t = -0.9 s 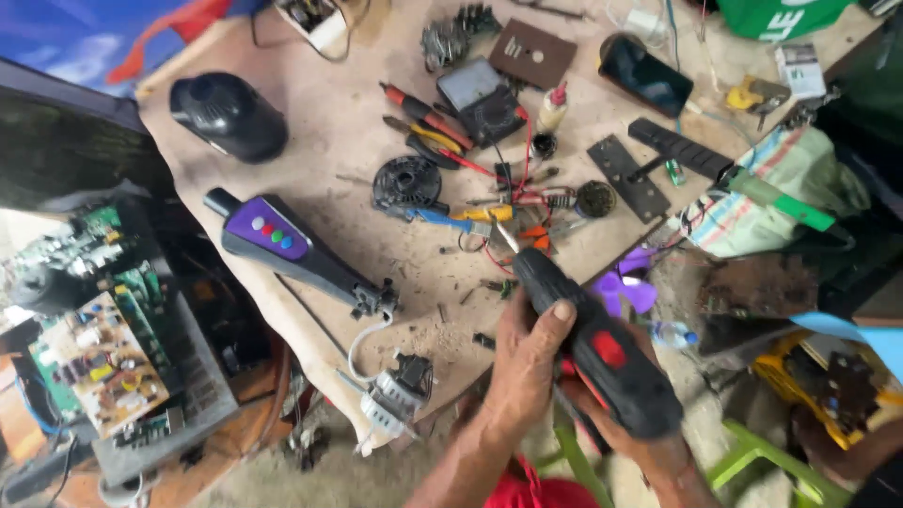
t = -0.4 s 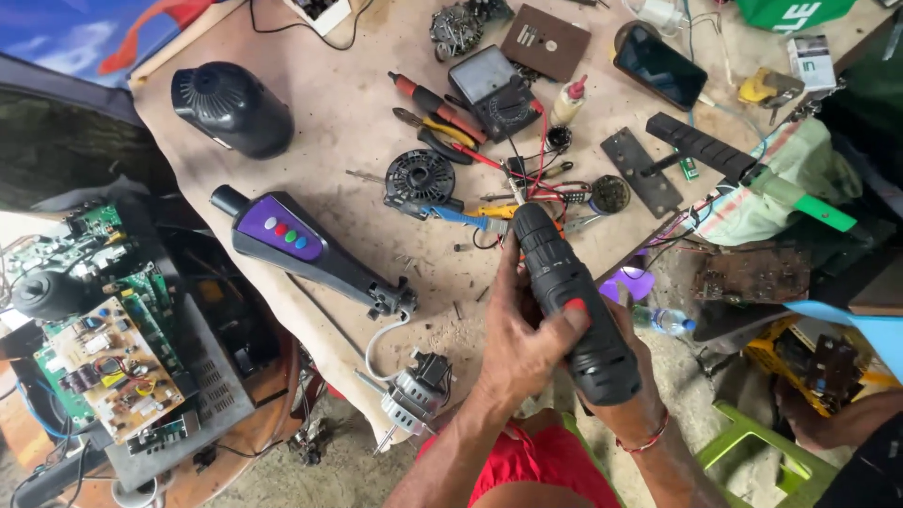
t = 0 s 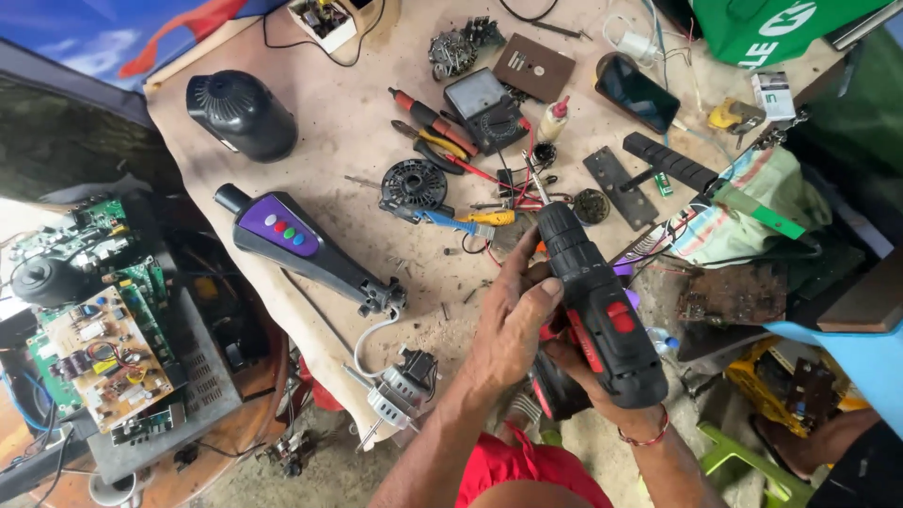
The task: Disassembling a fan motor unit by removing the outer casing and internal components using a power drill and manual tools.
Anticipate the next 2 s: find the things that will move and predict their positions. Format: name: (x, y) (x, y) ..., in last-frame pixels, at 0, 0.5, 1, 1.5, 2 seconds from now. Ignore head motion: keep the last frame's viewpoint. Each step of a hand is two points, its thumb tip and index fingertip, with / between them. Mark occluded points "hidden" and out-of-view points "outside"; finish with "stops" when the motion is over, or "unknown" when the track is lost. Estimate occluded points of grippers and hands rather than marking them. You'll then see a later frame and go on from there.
black and red cordless drill: (598, 310) (605, 320) (561, 200) (484, 159) (545, 160)
left hand: (554, 290)/(544, 226) (554, 284)/(567, 243) (455, 275)/(461, 258) (417, 255)/(396, 245) (433, 229)/(445, 222)
right hand: (551, 349)/(554, 311) (561, 345)/(563, 328) (507, 237)/(501, 213) (462, 188)/(448, 169) (491, 206)/(489, 179)

